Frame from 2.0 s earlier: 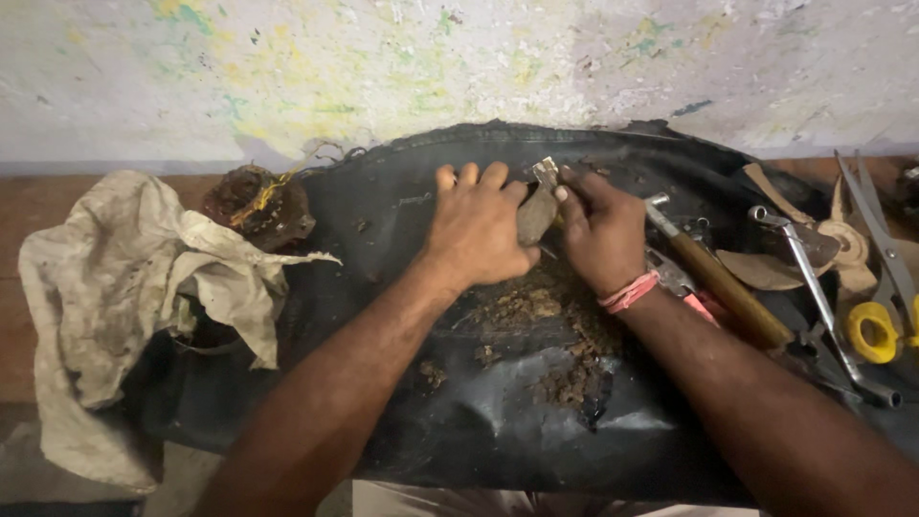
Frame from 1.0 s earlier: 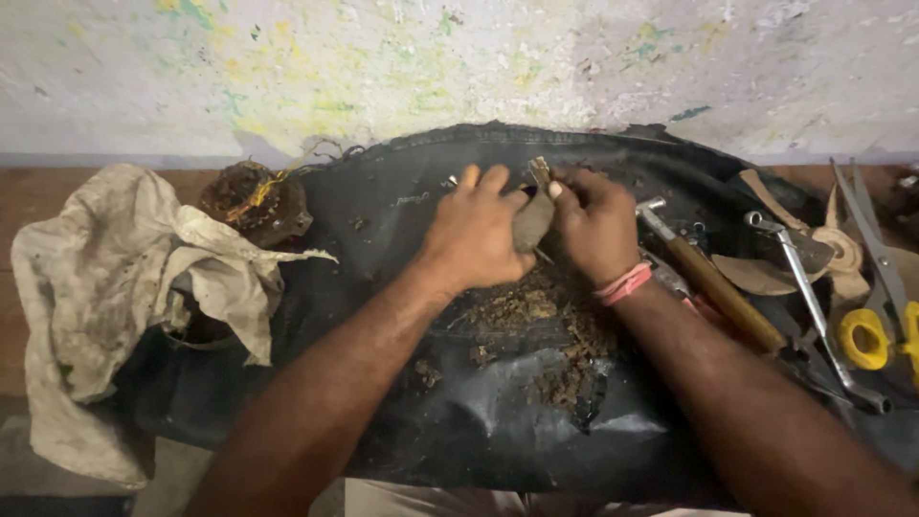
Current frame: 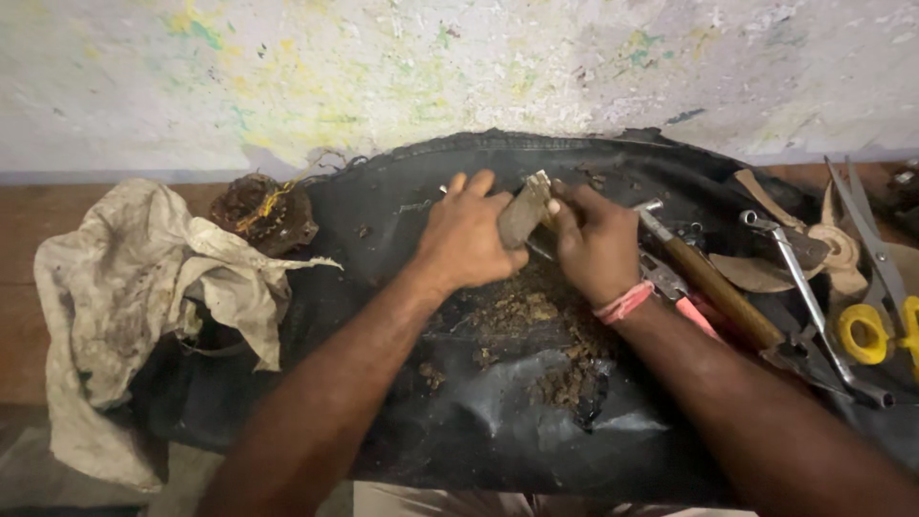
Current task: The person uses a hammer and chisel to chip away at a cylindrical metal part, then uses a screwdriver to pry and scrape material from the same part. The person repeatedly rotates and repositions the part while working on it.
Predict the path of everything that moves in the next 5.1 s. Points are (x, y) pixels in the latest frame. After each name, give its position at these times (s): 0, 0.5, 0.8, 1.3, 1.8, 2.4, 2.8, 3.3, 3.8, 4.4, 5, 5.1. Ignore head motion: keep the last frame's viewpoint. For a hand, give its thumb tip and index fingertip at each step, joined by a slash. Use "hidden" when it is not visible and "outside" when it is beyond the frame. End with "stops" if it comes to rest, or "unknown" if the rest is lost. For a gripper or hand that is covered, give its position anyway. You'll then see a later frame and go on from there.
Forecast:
rusty cylindrical motor part with shaft: (518, 215) (517, 216) (515, 216) (514, 218) (522, 225) (516, 218) (515, 218) (523, 231) (513, 221) (501, 230) stops
flat serrated metal scraper blade: (544, 191) (545, 188) (543, 195) (542, 192) (543, 188) (542, 195) (542, 192) (544, 191) (539, 193) (599, 155) (553, 181) (541, 186)
left hand: (518, 259)/(513, 220) (517, 258)/(508, 204) (515, 261)/(507, 218) (516, 254)/(505, 207) (524, 259)/(520, 205) (517, 258)/(509, 206) (518, 258)/(510, 209) (517, 270)/(516, 219) (514, 267)/(509, 213) (502, 262)/(501, 221) (506, 254)/(499, 204) (507, 253)/(498, 202)
right hand: (557, 207)/(557, 190) (556, 199)/(556, 184) (556, 206)/(555, 193) (554, 207)/(553, 195) (553, 193)/(554, 178) (553, 202)/(554, 187) (555, 203)/(555, 191) (552, 202)/(553, 190) (554, 203)/(553, 190) (600, 172)/(608, 143) (561, 197)/(568, 184) (552, 208)/(552, 182)

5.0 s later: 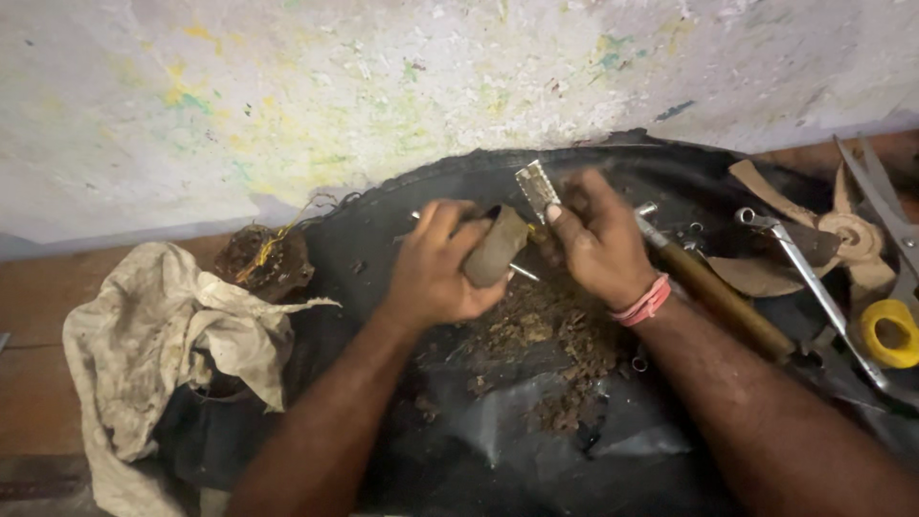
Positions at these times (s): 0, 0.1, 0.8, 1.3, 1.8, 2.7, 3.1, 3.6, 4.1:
rusty cylindrical motor part with shaft: (492, 247) (495, 248) (508, 240) (511, 236) (510, 230) (494, 235) (494, 252) (496, 237) (507, 238)
flat serrated metal scraper blade: (541, 195) (531, 201) (520, 200) (527, 199) (534, 212) (551, 192) (526, 210) (516, 208) (527, 211)
right hand: (552, 211)/(558, 196) (545, 221)/(543, 195) (534, 207)/(530, 201) (539, 208)/(530, 197) (546, 216)/(541, 206) (566, 200)/(566, 180) (536, 219)/(537, 205) (527, 213)/(537, 217) (540, 219)/(555, 227)

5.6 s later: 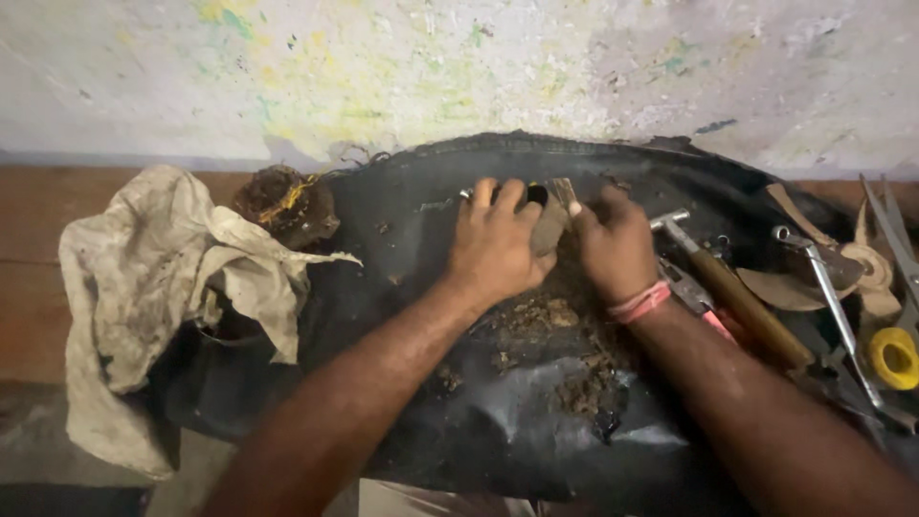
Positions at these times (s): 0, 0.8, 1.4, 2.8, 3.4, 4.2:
rusty cylindrical motor part with shaft: (543, 224) (539, 219) (545, 220) (500, 201) (477, 206) (493, 233)
flat serrated metal scraper blade: (567, 200) (570, 198) (564, 188) (602, 191) (596, 194) (589, 190)
left hand: (549, 256)/(536, 212) (548, 252)/(529, 186) (550, 259)/(538, 199) (506, 235)/(490, 178) (477, 210)/(466, 168) (514, 228)/(448, 167)
right hand: (576, 203)/(586, 210) (583, 205)/(593, 190) (573, 200)/(576, 173) (609, 207)/(617, 182) (595, 210)/(604, 182) (599, 214)/(596, 179)

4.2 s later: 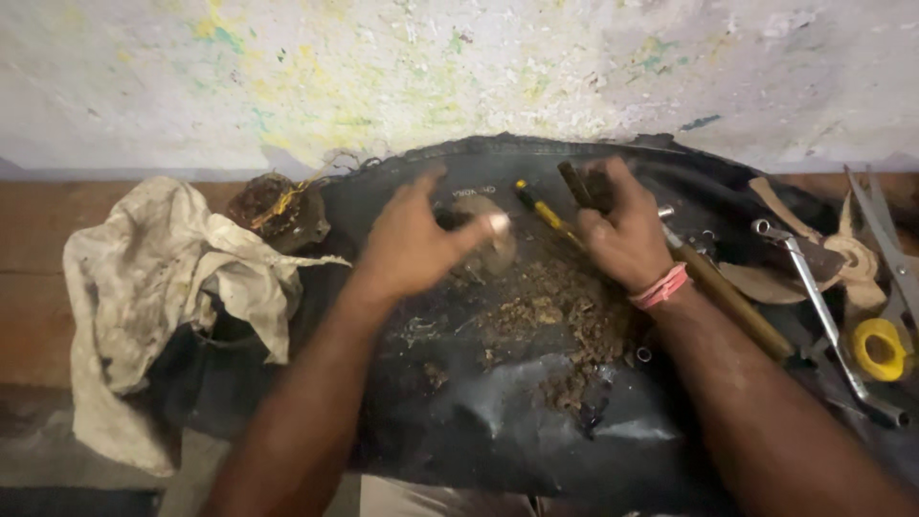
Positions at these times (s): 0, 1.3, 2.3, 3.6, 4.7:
rusty cylindrical motor part with shaft: (482, 234) (492, 206) (512, 210) (512, 213) (521, 207)
flat serrated metal scraper blade: (577, 190) (527, 216) (531, 223) (568, 194) (544, 217)
left hand: (501, 229)/(438, 171) (485, 238)/(489, 174) (501, 190)/(512, 179) (505, 193)/(517, 179) (536, 227)/(514, 182)
right hand: (588, 213)/(583, 179) (540, 236)/(533, 205) (542, 234)/(541, 227) (579, 194)/(563, 177) (563, 232)/(556, 220)

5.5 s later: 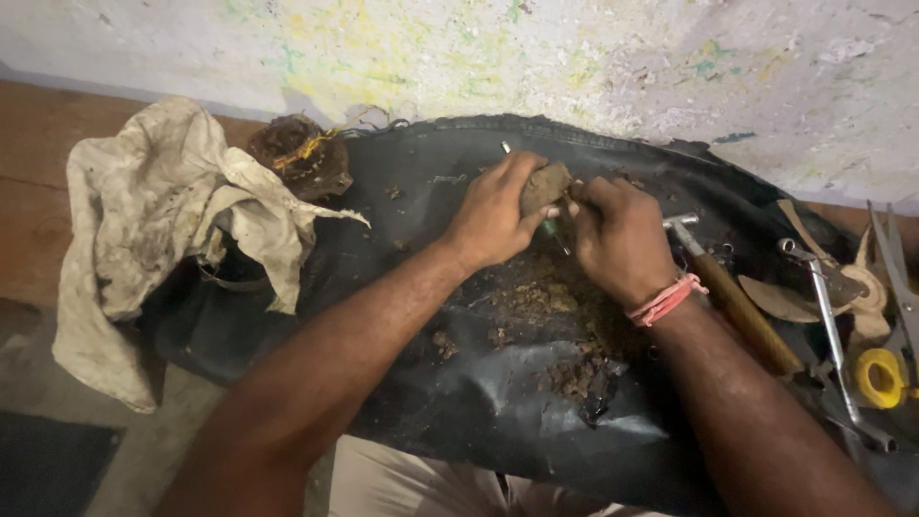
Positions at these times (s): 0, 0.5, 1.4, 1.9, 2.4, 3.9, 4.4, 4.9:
flat serrated metal scraper blade: (570, 198) (566, 187) (596, 178) (583, 196) (563, 178) (575, 200) stops
right hand: (583, 207)/(577, 196) (575, 195)/(574, 194) (600, 183)/(586, 174) (596, 205)/(596, 183) (570, 196)/(570, 181) (584, 219)/(588, 195) (582, 200)/(574, 186) (581, 213)/(576, 200)

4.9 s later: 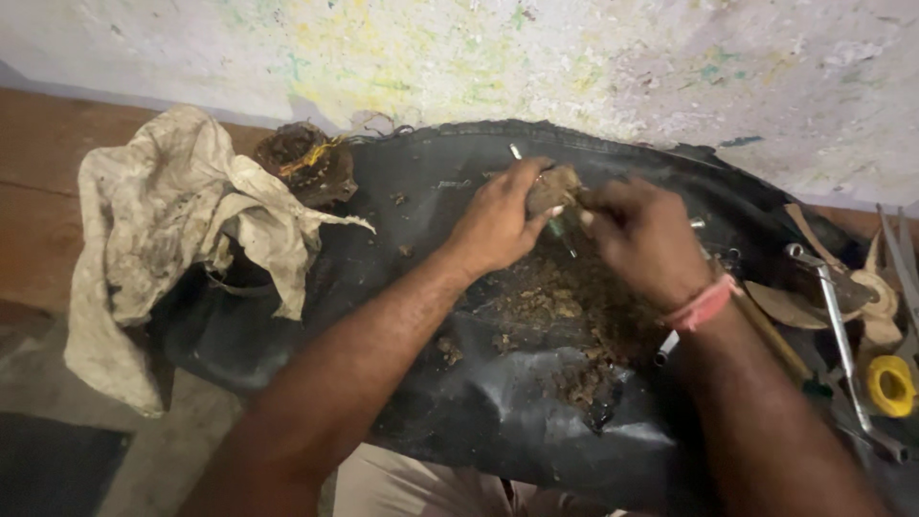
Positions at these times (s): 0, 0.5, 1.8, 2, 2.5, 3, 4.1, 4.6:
flat serrated metal scraper blade: (577, 201) (570, 201) (599, 209) (574, 201) (563, 169) (588, 167) (579, 186) (586, 197)
left hand: (550, 217)/(548, 160) (569, 230)/(549, 165) (567, 231)/(546, 149) (564, 221)/(547, 151) (547, 218)/(549, 162) (568, 235)/(561, 133) (525, 162)/(519, 130) (550, 238)/(533, 141)
right hand: (588, 218)/(582, 205) (584, 213)/(577, 202) (606, 210)/(606, 193) (595, 216)/(599, 199) (582, 182)/(579, 171) (598, 181)/(592, 175) (589, 191)/(588, 179) (592, 186)/(598, 168)

